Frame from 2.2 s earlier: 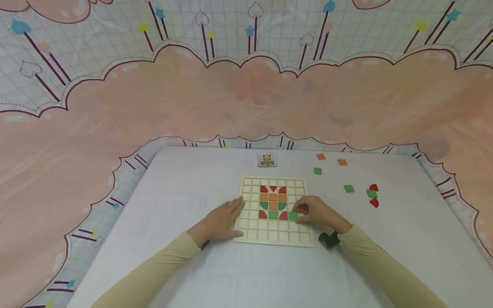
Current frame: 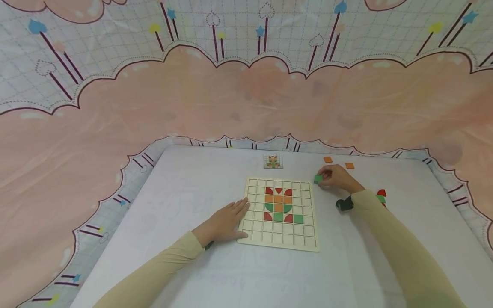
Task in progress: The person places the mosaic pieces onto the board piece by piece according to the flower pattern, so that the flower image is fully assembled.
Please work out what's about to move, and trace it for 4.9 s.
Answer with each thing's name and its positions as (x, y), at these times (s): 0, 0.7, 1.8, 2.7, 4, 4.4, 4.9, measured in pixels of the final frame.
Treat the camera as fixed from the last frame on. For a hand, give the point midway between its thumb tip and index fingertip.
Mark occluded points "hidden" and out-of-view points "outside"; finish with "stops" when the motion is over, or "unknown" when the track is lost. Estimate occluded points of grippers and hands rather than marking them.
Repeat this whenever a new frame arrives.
green square tile: (318, 179) (286, 195) (259, 215) stops
right hand: (314, 180) (281, 197) (254, 217) (259, 213) (332, 187) (346, 186) (352, 190)

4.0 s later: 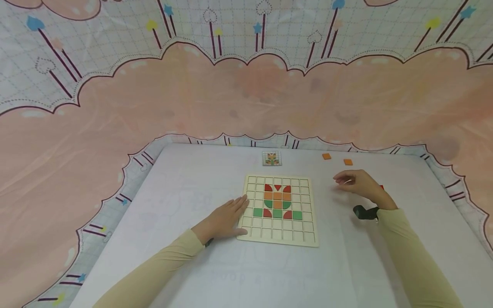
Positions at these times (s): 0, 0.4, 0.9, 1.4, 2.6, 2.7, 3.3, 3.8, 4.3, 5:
green square tile: (354, 189) (354, 189) (354, 189) (355, 189) (328, 192) (323, 193) (290, 212) (279, 222) stops
right hand: (330, 184) (345, 183) (351, 187) (350, 191) (326, 193) (320, 195) (286, 214) (275, 223) stops

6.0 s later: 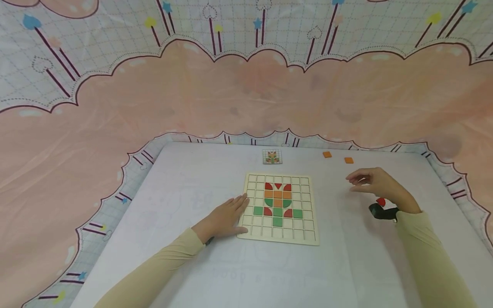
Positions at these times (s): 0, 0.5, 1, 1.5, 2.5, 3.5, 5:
orange square tile: (349, 160) (349, 160) (349, 160) (348, 160) (348, 165) (311, 187) (288, 222)
right hand: (343, 185) (363, 174) (350, 160) (342, 161) (342, 167) (307, 189) (283, 225)

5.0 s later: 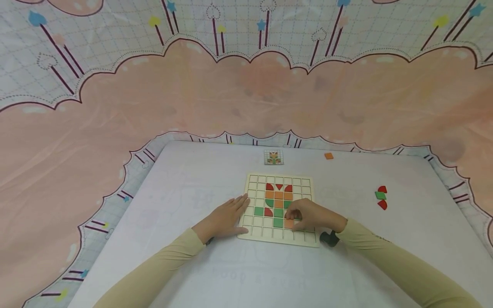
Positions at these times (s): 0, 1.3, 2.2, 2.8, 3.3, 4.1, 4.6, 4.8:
orange square tile: (328, 156) hidden (328, 156) (329, 157) (329, 159) (324, 164) (303, 177) (292, 187)
right hand: (283, 226) (318, 165) (325, 154) (323, 158) (323, 161) (320, 166) (299, 179) (289, 189)

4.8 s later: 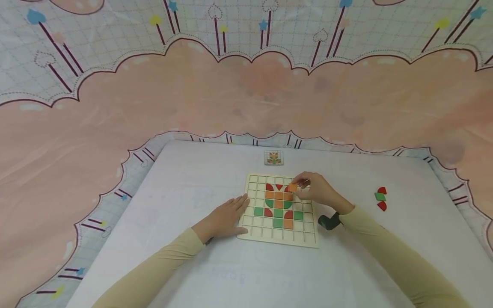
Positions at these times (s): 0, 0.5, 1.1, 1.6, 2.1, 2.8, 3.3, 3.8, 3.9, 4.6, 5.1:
orange square tile: (292, 187) (273, 215) (269, 221) stops
right hand: (289, 190) (269, 216) (263, 223) (263, 223) (263, 223) (279, 212) (344, 192) (378, 202) (378, 205) (376, 206) (373, 208)

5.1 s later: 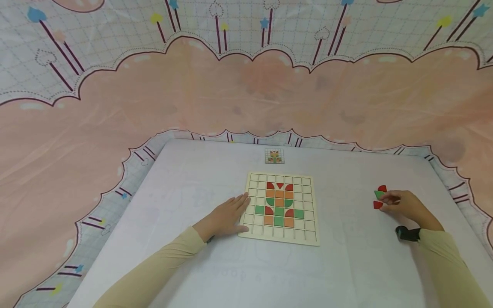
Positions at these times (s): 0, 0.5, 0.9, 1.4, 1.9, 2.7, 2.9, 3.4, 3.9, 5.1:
red quarter-circle tile: (377, 204) (376, 204) (376, 205) (360, 200) (320, 208) (301, 223) stops
right hand: (373, 207) (372, 207) (372, 207) (356, 202) (314, 209) (295, 225) (296, 224) (295, 223) (302, 216) (377, 190)

